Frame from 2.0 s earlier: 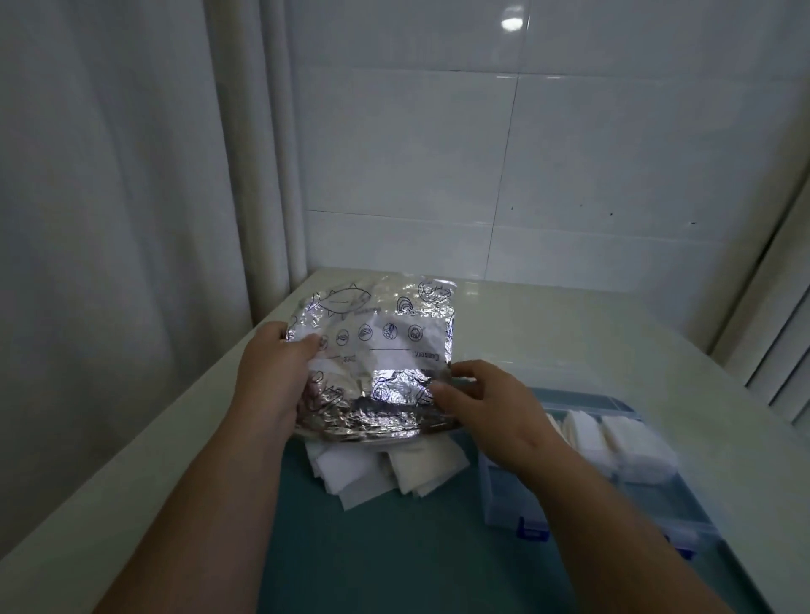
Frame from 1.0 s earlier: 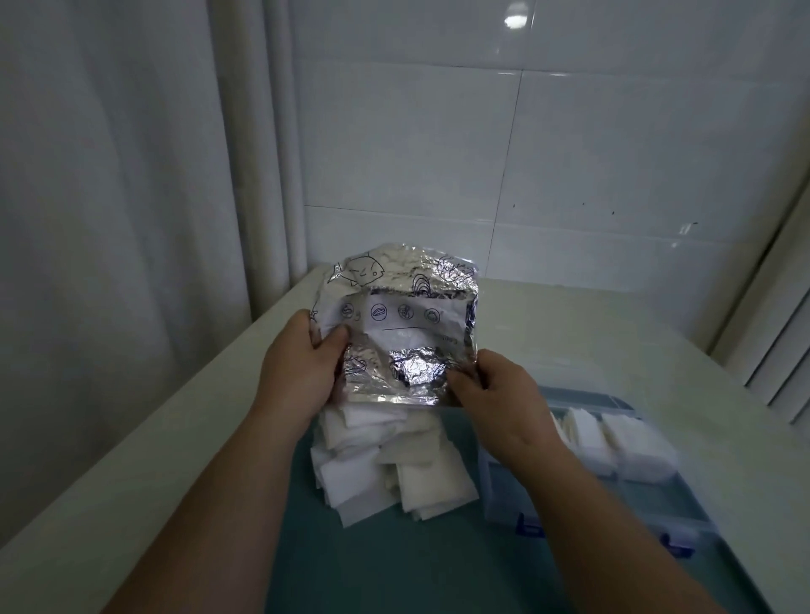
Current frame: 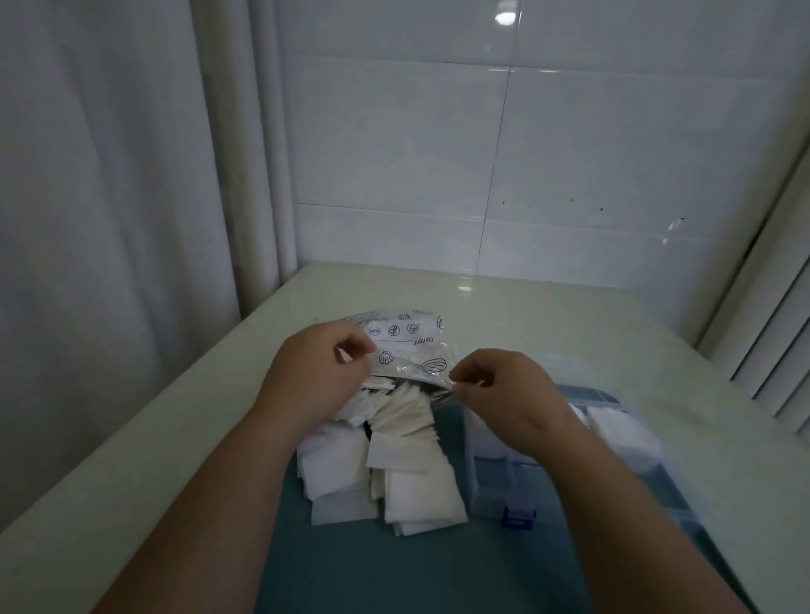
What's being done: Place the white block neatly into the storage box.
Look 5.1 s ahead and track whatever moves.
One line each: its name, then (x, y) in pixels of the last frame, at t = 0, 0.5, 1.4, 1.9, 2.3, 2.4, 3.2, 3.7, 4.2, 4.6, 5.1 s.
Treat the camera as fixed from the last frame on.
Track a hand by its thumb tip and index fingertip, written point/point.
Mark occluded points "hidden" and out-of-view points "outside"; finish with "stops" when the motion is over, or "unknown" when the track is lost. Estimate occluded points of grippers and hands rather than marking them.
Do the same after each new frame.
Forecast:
silver printed foil bag: (399, 344) (379, 349) stops
stack of white cotton pads: (423, 494) (423, 494) (423, 494) (432, 497) (432, 495) (432, 490) (425, 399) (440, 374) (479, 387) (487, 406) (482, 414)
left hand: (370, 357)/(376, 351) (428, 507)/(413, 441) (431, 479)/(428, 471) (430, 505)/(446, 459) (424, 511)/(415, 474) (423, 505)/(417, 471) (430, 393)/(436, 381) (440, 353)/(445, 355) (473, 378)/(470, 360) (453, 347)/(469, 348) (456, 372)/(473, 368)
right hand: (456, 380)/(446, 373) (449, 455)/(438, 441) (444, 454)/(437, 450) (469, 413)/(444, 422) (470, 404)/(442, 410) (472, 404)/(443, 408) (507, 444)/(498, 426) (498, 373)/(489, 366) (496, 390)/(508, 370) (494, 410)/(490, 382) (478, 422)/(496, 389)

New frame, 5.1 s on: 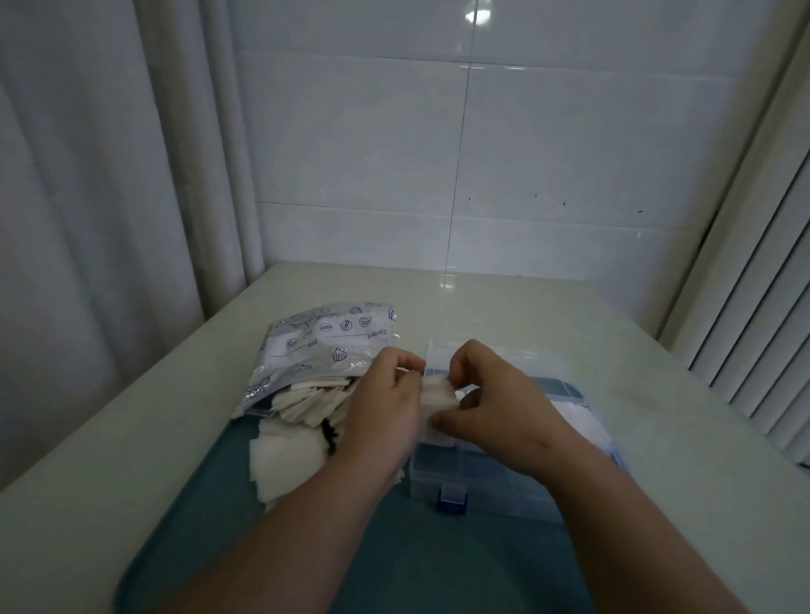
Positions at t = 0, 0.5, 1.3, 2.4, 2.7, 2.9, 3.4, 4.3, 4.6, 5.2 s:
stack of white cotton pads: (437, 408) (433, 415) (448, 381) (451, 453) (449, 459) (451, 459) (448, 467) (432, 465) stops
left hand: (412, 368)/(428, 362) (408, 365)/(419, 368) (426, 350)/(429, 348) (438, 438)/(444, 430) (437, 448)/(440, 436) (441, 443)/(447, 425) (433, 453)/(449, 444) (384, 405)/(398, 407) (386, 457)/(385, 436) (391, 485)/(396, 431)
right hand: (432, 417)/(449, 383) (431, 420)/(435, 378) (460, 380)/(478, 368) (458, 445)/(464, 438) (459, 451)/(455, 448) (459, 459)/(454, 449) (458, 459)/(444, 452) (455, 420)/(442, 412) (431, 473)/(441, 459) (441, 480)/(438, 474)

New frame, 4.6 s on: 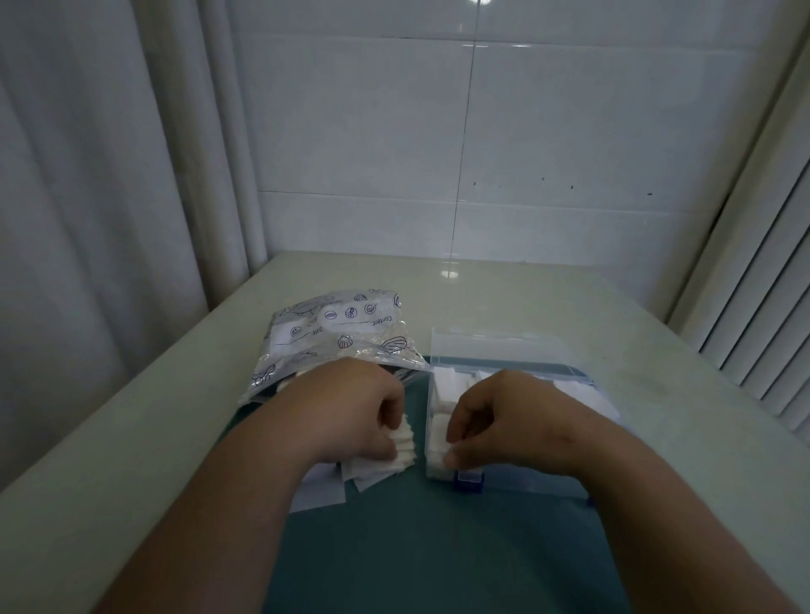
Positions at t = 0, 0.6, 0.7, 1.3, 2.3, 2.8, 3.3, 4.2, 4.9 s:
stack of white cotton pads: (390, 449) (398, 447) (398, 446) (396, 443) (424, 385) (436, 386) (437, 393) (441, 397) (447, 402)
left hand: (396, 445)/(394, 424) (402, 472)/(405, 419) (395, 467)/(396, 421) (379, 436)/(401, 417) (394, 379)/(419, 345) (419, 387)/(429, 354) (413, 384)/(428, 359) (417, 355)/(431, 367) (425, 352)/(433, 364)
right hand: (443, 459)/(452, 445) (452, 466)/(449, 460) (451, 465)/(448, 460) (452, 463)/(450, 459) (429, 389)/(445, 362) (447, 392)/(451, 372) (446, 389)/(449, 358) (450, 389)/(446, 374) (443, 394)/(439, 372)

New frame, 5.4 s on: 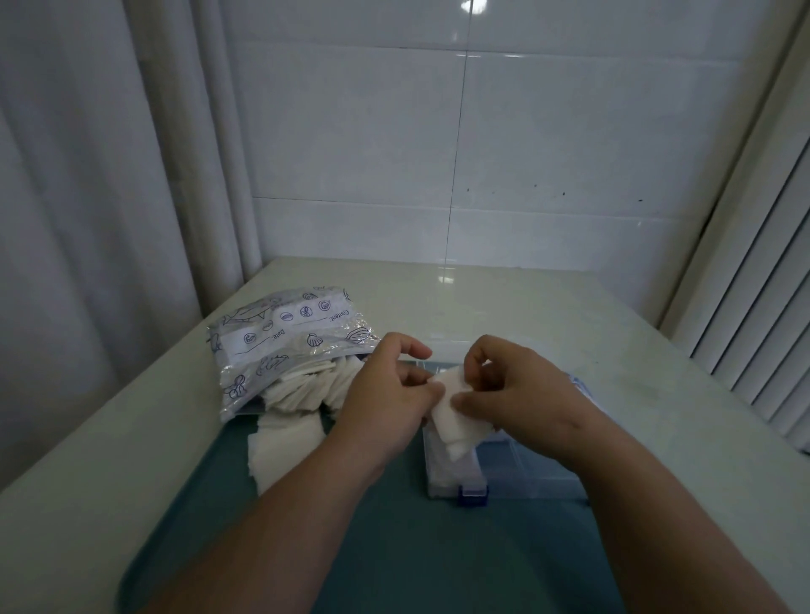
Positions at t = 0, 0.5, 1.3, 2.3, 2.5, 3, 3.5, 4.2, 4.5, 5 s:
stack of white cotton pads: (458, 410) (456, 413) (449, 450) stops
stack of white cotton pads: (283, 449) (283, 449) (283, 449) (283, 449) (283, 449) (283, 449) (254, 464) (265, 464) (267, 466) (262, 427)
single thin white cotton pad: (316, 495) (316, 495) (316, 495) (316, 495) (316, 495) (316, 495) (316, 495) (294, 499) (297, 499) (354, 448)
left hand: (437, 384)/(431, 355) (446, 394)/(431, 378) (449, 443)/(457, 416) (441, 444)/(444, 420) (444, 443)/(447, 421) (397, 375)/(402, 365) (276, 418)/(294, 413) (294, 467)/(294, 429) (286, 466)/(307, 425) (309, 424)/(302, 395)
right hand: (451, 390)/(465, 380) (462, 406)/(468, 401) (467, 448)/(456, 442) (455, 456)/(451, 430) (452, 451)/(446, 425) (425, 398)/(422, 383) (329, 461)/(322, 432) (299, 499)/(310, 428) (308, 487)/(316, 421) (350, 449)/(367, 442)

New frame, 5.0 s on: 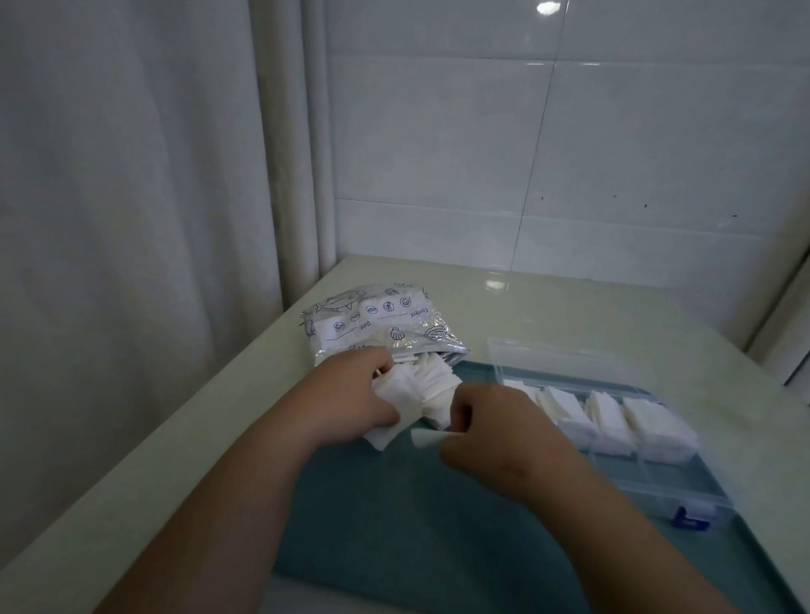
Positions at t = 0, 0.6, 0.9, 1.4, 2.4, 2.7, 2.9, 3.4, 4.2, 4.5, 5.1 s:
stack of white cotton pads: (396, 404) (499, 356) (526, 367) (551, 375) (548, 374) (554, 373) (552, 371) (560, 371) (554, 406) (549, 405) (557, 392)
single thin white cotton pad: (433, 438) (528, 375) (532, 385) (549, 368) (546, 366) (538, 375) (535, 373) (542, 373) hidden hidden hidden
left hand: (398, 410)/(394, 384) (498, 363)/(482, 345) (518, 374)/(507, 351) (527, 386)/(522, 361) (512, 367)/(518, 353) (520, 366)/(522, 350) (521, 378)/(518, 356) (537, 369)/(528, 332) (512, 362)/(525, 366) (502, 357)/(523, 370) (534, 350)/(527, 357)
right hand: (440, 437)/(457, 433) (524, 414)/(521, 389) (541, 385)/(538, 377) (542, 381)/(557, 381) (556, 363)/(554, 364) (549, 372)/(549, 374) (545, 368)/(560, 367) (549, 366)/(565, 362) (526, 412)/(536, 384) (534, 396)/(537, 387) (550, 387)/(567, 382)

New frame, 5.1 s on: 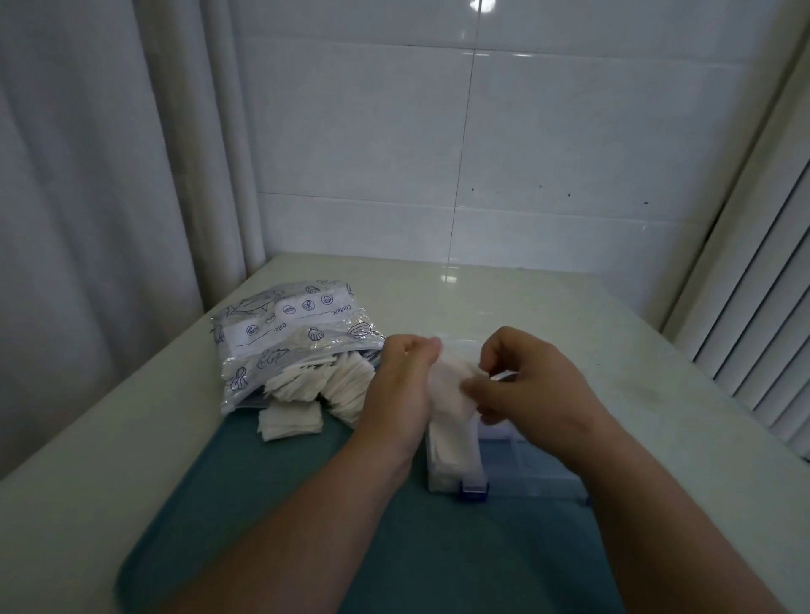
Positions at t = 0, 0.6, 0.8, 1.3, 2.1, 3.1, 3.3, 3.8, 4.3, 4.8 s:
stack of white cotton pads: (453, 386) (512, 419) (513, 428) (508, 455) (503, 451) (498, 460) (498, 460) (498, 460) hidden hidden
left hand: (445, 343)/(442, 350) (500, 400)/(483, 394) (490, 409)/(494, 409) (495, 432)/(496, 415) (504, 450)/(488, 423) (404, 373)/(419, 373) (362, 369)/(385, 369) (356, 380)/(369, 378) (300, 401)/(307, 401) (304, 404)/(324, 396)
right hand: (465, 379)/(481, 373) (509, 411)/(521, 404) (513, 428)/(520, 424) (516, 455)/(509, 440) (508, 461)/(490, 433) (480, 399)/(472, 393) (465, 391)/(453, 378) (447, 396)/(436, 383) (394, 404)/(366, 395) (367, 416)/(363, 396)

